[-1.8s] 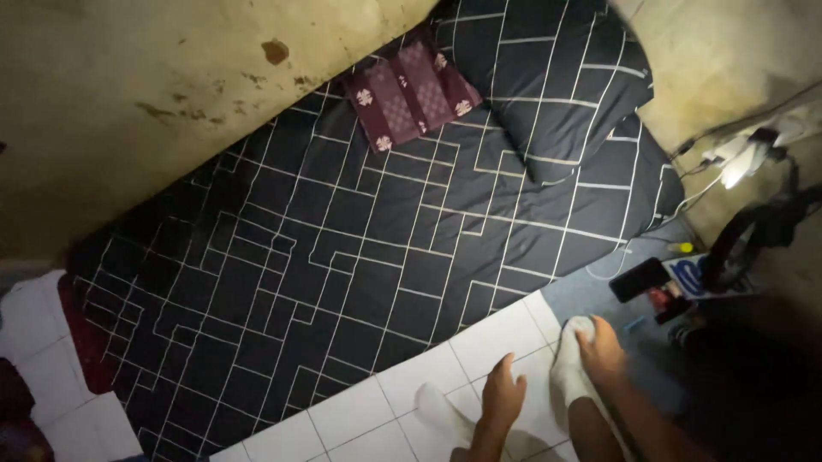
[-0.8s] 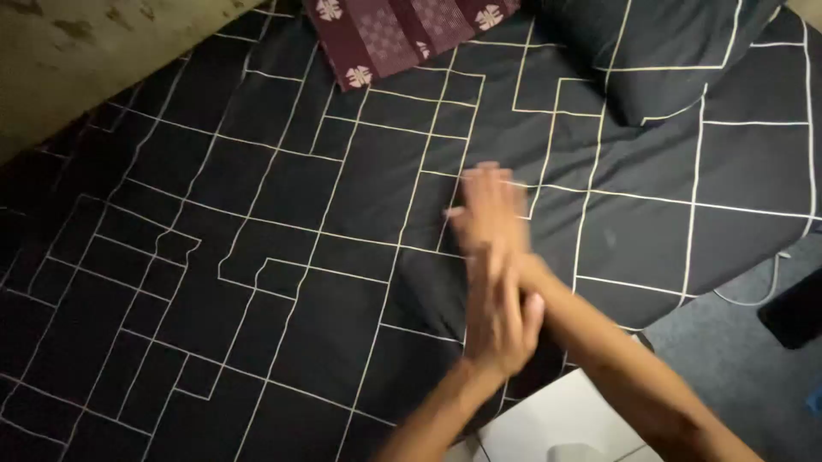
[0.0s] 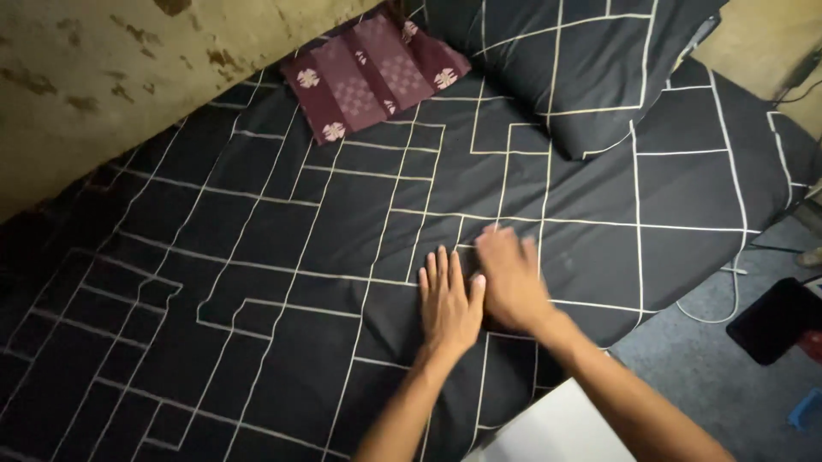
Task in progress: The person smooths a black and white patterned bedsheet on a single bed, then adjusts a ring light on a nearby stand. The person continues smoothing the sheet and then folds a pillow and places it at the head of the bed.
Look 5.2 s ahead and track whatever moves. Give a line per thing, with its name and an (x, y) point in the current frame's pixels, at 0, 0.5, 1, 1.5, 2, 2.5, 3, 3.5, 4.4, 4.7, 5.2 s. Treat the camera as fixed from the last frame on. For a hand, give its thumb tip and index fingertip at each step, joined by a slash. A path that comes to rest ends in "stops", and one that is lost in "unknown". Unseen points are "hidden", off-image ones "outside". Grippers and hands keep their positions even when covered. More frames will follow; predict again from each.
black bedsheet with white line pattern: (340, 269) (335, 266) (333, 273) (319, 276) (308, 292) (295, 297) (257, 298) (249, 302) (292, 351) (318, 368) (324, 358)
left hand: (475, 279)/(448, 249) (484, 257)/(464, 231) (364, 230)/(332, 212) (393, 267)/(364, 239) (406, 293)/(374, 264) (385, 290)/(355, 262) (296, 221)/(267, 199) (261, 189)/(240, 166) (278, 363)/(237, 358) (394, 391)/(352, 367) (269, 411)/(225, 406)
right hand: (470, 289)/(470, 248) (471, 267)/(477, 228) (452, 252)/(453, 214) (449, 262)/(453, 220) (454, 288)/(463, 244) (389, 291)/(381, 253) (296, 213)/(289, 178) (255, 184)/(248, 151) (387, 391)/(390, 347) (377, 398)/(360, 365) (375, 435)/(372, 387)

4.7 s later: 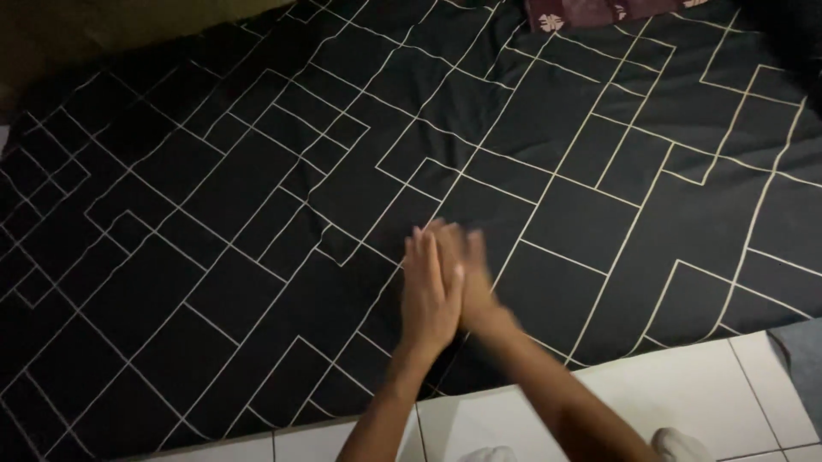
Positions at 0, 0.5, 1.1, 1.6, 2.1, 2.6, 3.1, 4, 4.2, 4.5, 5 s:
black bedsheet with white line pattern: (411, 205) (412, 208) (361, 185) (325, 182) (332, 178) (353, 166) (353, 198) (352, 223) (354, 229) (347, 224) (331, 214)
left hand: (460, 266)/(427, 233) (333, 242)/(299, 221) (328, 213)/(302, 187) (311, 112)/(295, 88) (300, 67)/(289, 41) (270, 46)/(254, 26) (295, 123)/(284, 101) (353, 314)/(338, 281) (334, 254)/(316, 226) (274, 210)/(247, 189) (199, 211)/(166, 197)
right hand: (431, 277)/(434, 237) (420, 302)/(436, 260) (355, 216)/(358, 183) (313, 108)/(324, 81) (302, 69)/(299, 40) (272, 111)/(278, 84) (297, 193)/(305, 165) (357, 300)/(360, 262) (394, 231)/(406, 199) (379, 233)/(396, 201) (296, 242)/(307, 203)

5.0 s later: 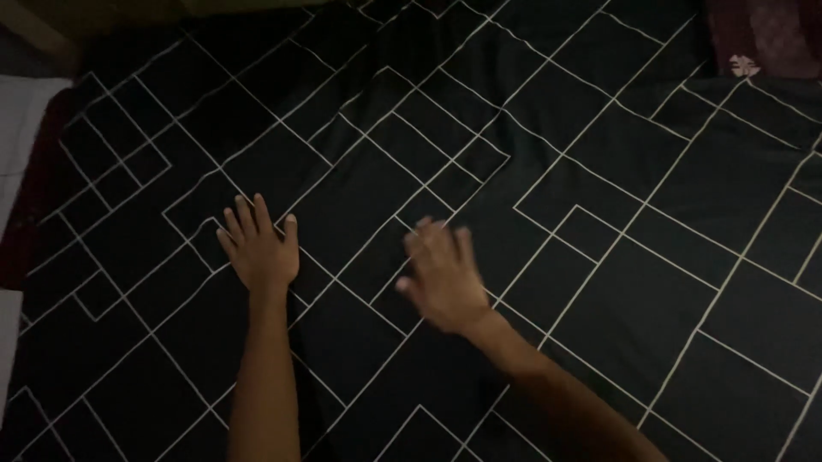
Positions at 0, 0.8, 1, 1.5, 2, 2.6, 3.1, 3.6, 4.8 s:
black bedsheet with white line pattern: (443, 237) (454, 250) (450, 254) (440, 244) (425, 222) (405, 218) (412, 232) (425, 215) (421, 261)
left hand: (291, 219)/(253, 198) (487, 348)/(450, 301) (409, 293)/(381, 255) (451, 320)/(428, 280) (385, 202)/(366, 172) (401, 124)/(381, 95) unknown
right hand: (409, 275)/(424, 228) (502, 311)/(519, 272) (470, 357)/(498, 314) (461, 313)/(472, 274) (459, 219)/(470, 186) (417, 121)/(432, 90) (413, 79)/(427, 80) (373, 135)/(387, 99) (392, 437)/(387, 385)

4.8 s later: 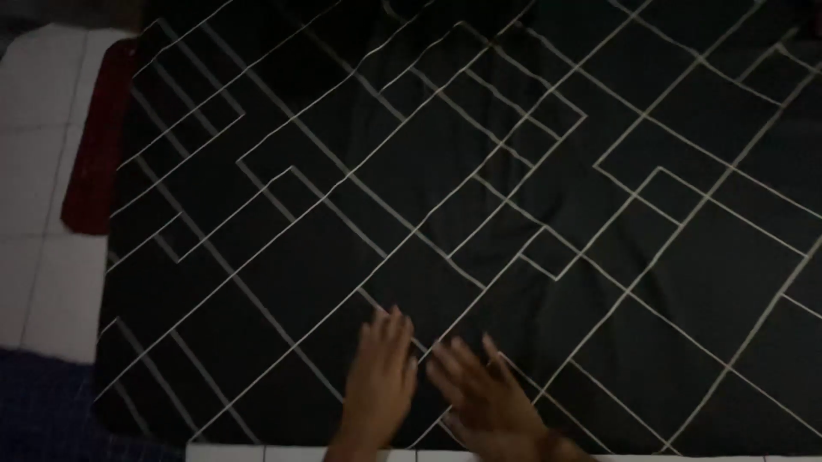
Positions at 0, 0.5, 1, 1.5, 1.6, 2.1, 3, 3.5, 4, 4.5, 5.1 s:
black bedsheet with white line pattern: (475, 225) (465, 233) (466, 236) (465, 225) (465, 227) (472, 231) (460, 212) (431, 223) (431, 227) (447, 210) (460, 225)
left hand: (417, 356)/(404, 315) (424, 269)/(405, 235) (420, 252)/(407, 223) (445, 205)/(427, 174) (445, 202)/(428, 167) (459, 191)/(445, 161) (448, 135)/(433, 106) (424, 66)/(393, 37) unknown
right hand: (443, 407)/(435, 355) (442, 275)/(441, 235) (455, 259)/(462, 222) (448, 204)/(459, 169) (453, 206)/(461, 168) (459, 202)/(469, 167) (451, 129)/(464, 97) (444, 67)/(462, 57) (447, 70)/(463, 60) (458, 110)/(479, 74) (420, 280)/(397, 238)

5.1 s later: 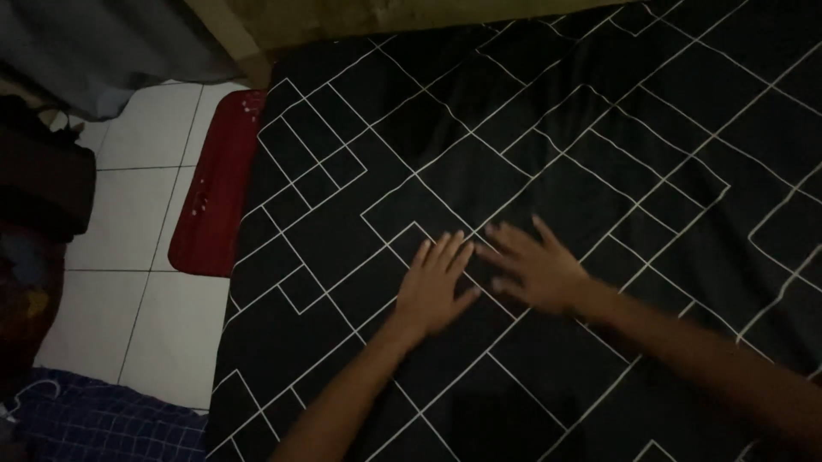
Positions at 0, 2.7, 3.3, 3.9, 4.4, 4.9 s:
black bedsheet with white line pattern: (539, 237) (541, 255) (514, 271) (478, 272) (478, 273) (438, 281)
left hand: (480, 289)/(469, 242) (501, 105)/(486, 81) (414, 290)/(392, 254) (342, 315)/(324, 282) (279, 348)/(268, 350) (245, 379)/(258, 387)

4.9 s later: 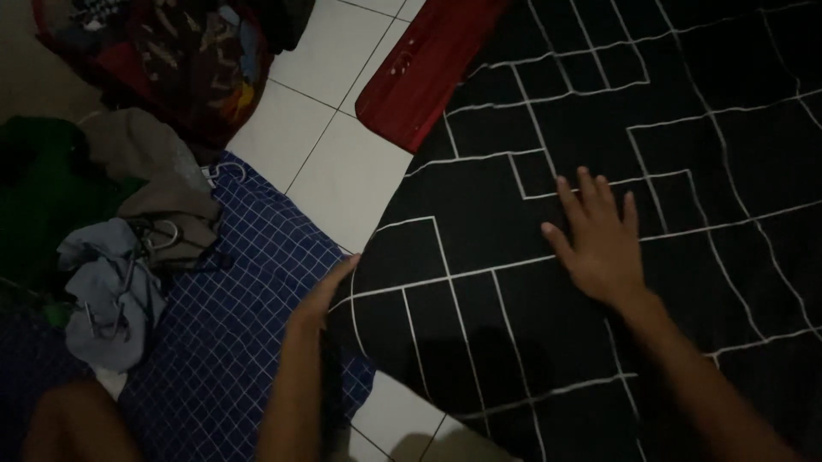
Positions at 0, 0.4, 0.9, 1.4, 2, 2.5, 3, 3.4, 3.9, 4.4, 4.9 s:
black bedsheet with white line pattern: (610, 225) (624, 220) (627, 223) (648, 213) (641, 215) (604, 202) (630, 214) (746, 245) (770, 317) outside outside
left hand: (358, 250)/(360, 259) (340, 273)/(366, 272) (331, 274)/(345, 270) (527, 224)/(510, 185) (571, 106)/(565, 63) (564, 99)/(558, 53) (541, 85)/(524, 44) (606, 160)/(601, 93) (586, 215)/(567, 141) (676, 265)/(698, 197) (654, 338)/(677, 271)
right hand: (542, 227)/(562, 179) (513, 259)/(533, 209) (518, 271)/(538, 219) (513, 225)/(524, 178) (587, 59)/(623, 21) (610, 13)/(645, 12) (665, 139)/(718, 110) (714, 234)/(772, 197) outside (770, 430)/outside outside

